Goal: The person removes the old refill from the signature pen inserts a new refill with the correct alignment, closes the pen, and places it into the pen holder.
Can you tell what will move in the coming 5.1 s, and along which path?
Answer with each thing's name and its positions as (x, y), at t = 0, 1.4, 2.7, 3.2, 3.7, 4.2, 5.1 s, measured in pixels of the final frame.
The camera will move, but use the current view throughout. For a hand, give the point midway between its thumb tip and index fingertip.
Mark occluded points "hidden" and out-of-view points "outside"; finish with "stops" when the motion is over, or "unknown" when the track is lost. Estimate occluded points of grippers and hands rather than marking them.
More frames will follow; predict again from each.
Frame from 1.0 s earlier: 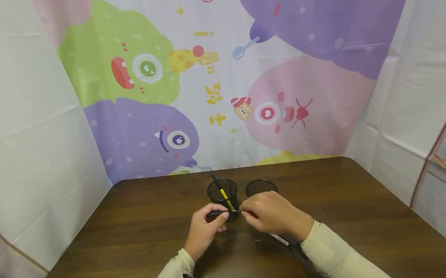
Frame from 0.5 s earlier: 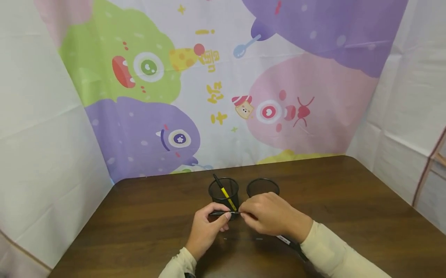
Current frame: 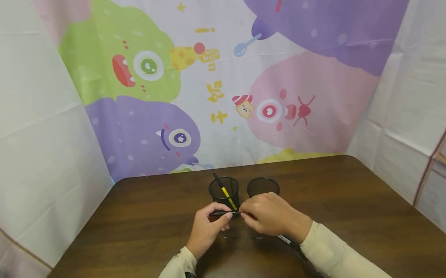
right hand: (238, 211) (233, 215) (229, 207) (228, 209) (232, 207) (234, 204) (242, 207)

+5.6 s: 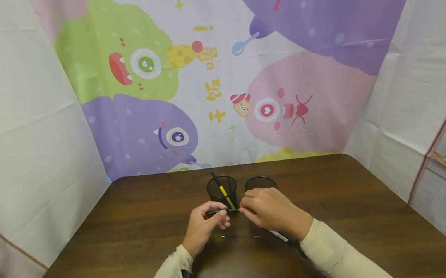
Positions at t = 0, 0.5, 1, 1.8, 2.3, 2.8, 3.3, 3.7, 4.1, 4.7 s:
white pen barrel with black end: (279, 236) (279, 236) (279, 236) (279, 236) (279, 236) (279, 236) (279, 236) (263, 222) (263, 226) (265, 226)
right hand: (239, 206) (237, 207) (236, 208) (236, 209) (240, 207) (252, 207) (257, 218) (258, 223) (261, 229) (268, 226)

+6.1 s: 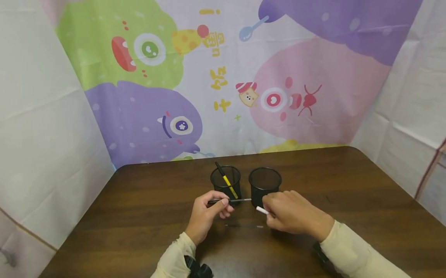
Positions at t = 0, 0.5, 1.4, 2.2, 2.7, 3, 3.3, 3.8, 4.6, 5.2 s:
white pen barrel with black end: (264, 211) (262, 207) (259, 204) (256, 201) (254, 200) (254, 200) (254, 199) (250, 199) (244, 201) (239, 200)
right hand: (267, 212) (264, 207) (261, 204) (259, 201) (258, 200) (258, 199) (257, 199) (253, 197) (247, 199) (242, 198)

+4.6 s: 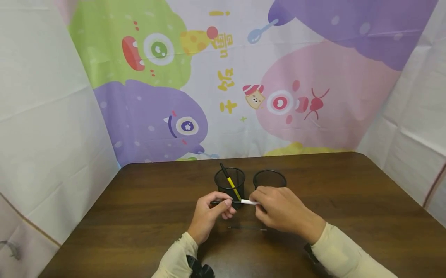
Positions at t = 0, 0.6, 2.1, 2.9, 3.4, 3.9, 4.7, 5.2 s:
white pen barrel with black end: (250, 202) (245, 202) (243, 203) (242, 201) stops
right hand: (252, 201) (247, 200) (244, 200) (243, 199) stops

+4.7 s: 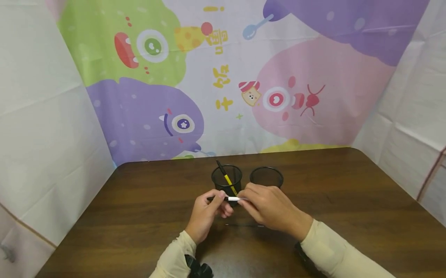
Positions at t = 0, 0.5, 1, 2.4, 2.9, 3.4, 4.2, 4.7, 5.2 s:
right hand: (236, 198) (237, 195) (240, 195) (241, 195) (240, 194) (241, 196) (241, 198) (239, 195) (245, 193)

